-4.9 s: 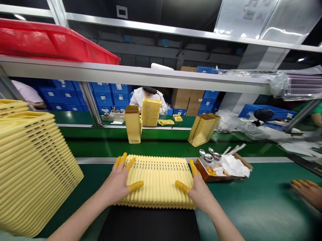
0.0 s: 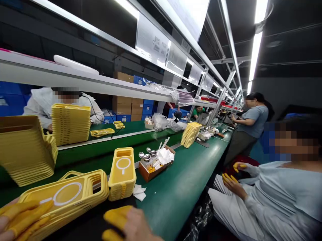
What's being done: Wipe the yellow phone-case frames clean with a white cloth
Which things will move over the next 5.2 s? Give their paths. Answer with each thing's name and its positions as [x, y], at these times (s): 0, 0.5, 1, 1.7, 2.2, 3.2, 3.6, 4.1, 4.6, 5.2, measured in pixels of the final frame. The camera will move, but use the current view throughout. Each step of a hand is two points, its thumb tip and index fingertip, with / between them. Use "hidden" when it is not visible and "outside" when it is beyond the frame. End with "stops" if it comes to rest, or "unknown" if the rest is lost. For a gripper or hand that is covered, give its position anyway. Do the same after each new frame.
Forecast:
loose bunch of yellow phone cases: [52, 231] [64, 227] [69, 227] stops
white wiping cloth: [139, 193] [139, 194] [145, 157] [149, 158] outside outside outside outside outside [160, 213]
right hand: [109, 233]/[110, 210] [142, 193]/[140, 189] [153, 157]/[152, 155] [155, 158]/[154, 157] outside outside outside outside outside [161, 216]/[162, 207]

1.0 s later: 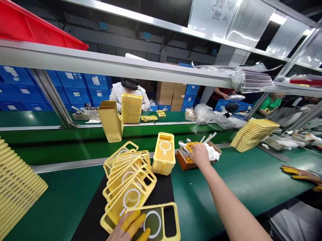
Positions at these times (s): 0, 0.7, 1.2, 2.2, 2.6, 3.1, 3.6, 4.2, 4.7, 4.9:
white wiping cloth: [184, 145] [187, 147] [148, 234] [159, 226] [164, 229] outside [167, 219] [193, 201] [168, 219] outside
yellow phone case with ring: hidden outside [162, 235] [165, 239] [166, 238] [167, 237] [167, 238] [176, 230] [172, 228] [173, 229]
yellow phone case with ring: hidden [122, 215] [122, 228] outside stops
right hand: [193, 148]/[191, 146] [194, 150]/[193, 148] [157, 239]/[149, 235] [161, 230]/[156, 230] [165, 234]/[159, 235] outside [168, 226]/[164, 225] [195, 205]/[196, 198] [173, 222]/[168, 215] [166, 237]/[159, 239]

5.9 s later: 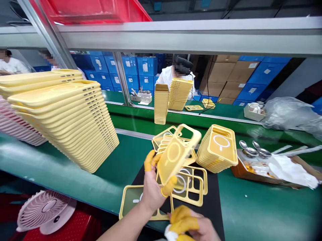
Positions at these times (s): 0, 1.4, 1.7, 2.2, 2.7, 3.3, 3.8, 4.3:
loose bunch of yellow phone cases: [174, 151] [172, 146] [172, 138] stops
white wiping cloth: [172, 234] [178, 159] [167, 210] [239, 192] [249, 169] [178, 201] [172, 218] [197, 204]
yellow phone case with ring: [177, 154] [128, 157] stops
yellow phone case with ring: [143, 203] [163, 151] [174, 162] [188, 206] [193, 210] [194, 211] [195, 214] [193, 214]
left hand: [175, 179]/[154, 153] [157, 160]/[156, 154] [167, 171]/[172, 161] [179, 216]/[182, 189] [176, 233]/[176, 190] [177, 234]/[174, 188] [178, 236]/[175, 189] [178, 236]/[176, 191]
right hand: outside/[165, 236] [180, 162]/[178, 159] [169, 214]/[163, 209] [244, 194]/[239, 186] [252, 175]/[250, 168] [184, 204]/[179, 204] [185, 220]/[181, 225] [192, 207]/[187, 206]

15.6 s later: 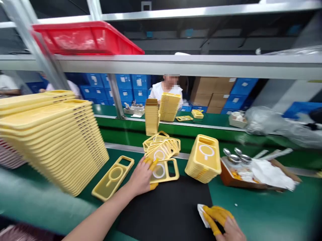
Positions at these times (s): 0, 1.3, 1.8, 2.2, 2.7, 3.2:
white wiping cloth: hidden [164, 220] [187, 222] [168, 220] [304, 202] [285, 202]
yellow phone case with ring: [160, 171] [187, 229] [186, 229] [189, 230] [191, 225] [192, 220]
left hand: [157, 184]/[159, 163] outside/[166, 205] outside/[169, 208] outside/[169, 208] unknown

